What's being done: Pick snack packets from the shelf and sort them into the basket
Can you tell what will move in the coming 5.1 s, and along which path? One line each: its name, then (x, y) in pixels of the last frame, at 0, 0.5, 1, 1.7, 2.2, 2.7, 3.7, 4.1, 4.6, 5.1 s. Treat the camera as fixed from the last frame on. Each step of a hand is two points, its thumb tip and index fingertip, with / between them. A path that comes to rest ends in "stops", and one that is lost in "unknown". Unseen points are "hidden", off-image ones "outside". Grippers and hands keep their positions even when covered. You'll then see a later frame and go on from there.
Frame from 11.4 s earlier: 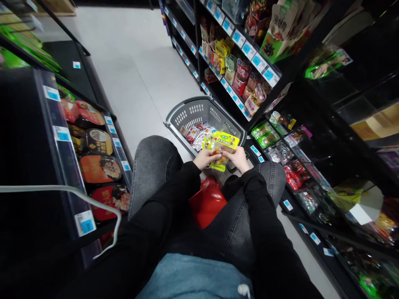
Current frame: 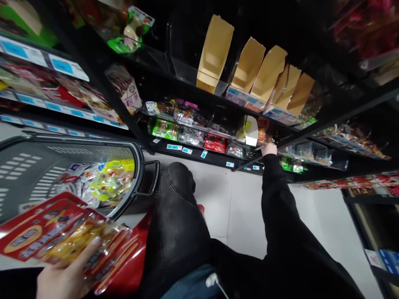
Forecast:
bunch of red snack packets: hidden hidden hidden (32, 242) (66, 227) (67, 228) (72, 222) (79, 224) (83, 224) (85, 222)
right hand: (263, 147)/(262, 145) (262, 144)/(264, 143) (264, 144)/(264, 144) (36, 240)/(61, 216) (78, 209)/(96, 194) (91, 195)/(103, 188) (77, 209)/(80, 207) (78, 213)/(93, 212) (78, 212)/(100, 209) (84, 215)/(104, 208)

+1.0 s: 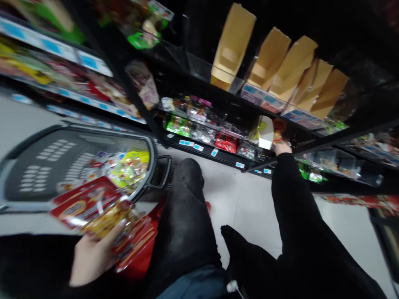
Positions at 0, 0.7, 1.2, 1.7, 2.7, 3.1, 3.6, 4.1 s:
bunch of red snack packets: hidden (59, 220) (87, 209) (88, 209) (92, 205) (98, 207) (101, 207) (103, 206)
right hand: (280, 148)/(280, 147) (61, 218)/(83, 200) (98, 194)/(114, 182) (109, 182)/(120, 177) (97, 195)/(99, 193) (98, 198)/(111, 198) (98, 196)/(116, 195) (103, 199)/(120, 195)

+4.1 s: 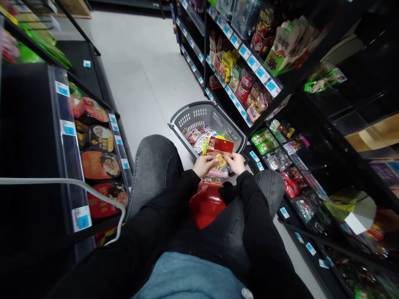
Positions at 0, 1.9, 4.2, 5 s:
bunch of red snack packets: (218, 159) (217, 156) (212, 150) (217, 154)
left hand: (220, 160)/(218, 162) (218, 160)/(215, 165) (204, 146)/(207, 142) (219, 161)/(216, 161)

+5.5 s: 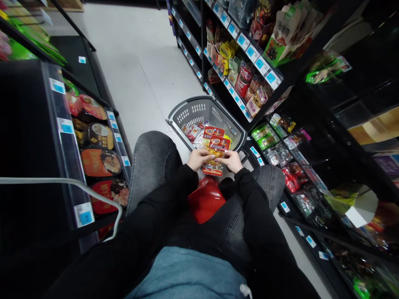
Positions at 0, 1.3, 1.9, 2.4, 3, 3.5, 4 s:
bunch of red snack packets: (216, 149) (216, 148) (212, 147) (212, 150) (212, 148) (212, 142) (218, 146)
left hand: (217, 156)/(211, 159) (219, 161)/(218, 158) (218, 157)/(218, 153) (212, 148)/(209, 150) (216, 154)/(213, 157) (216, 156)/(207, 163) (220, 160)/(213, 152)
right hand: (214, 159)/(216, 156) (218, 156)/(218, 154) (216, 156)/(212, 160) (221, 151)/(220, 154) (222, 152)/(221, 152) (231, 147)/(232, 148) (219, 152)/(219, 152)

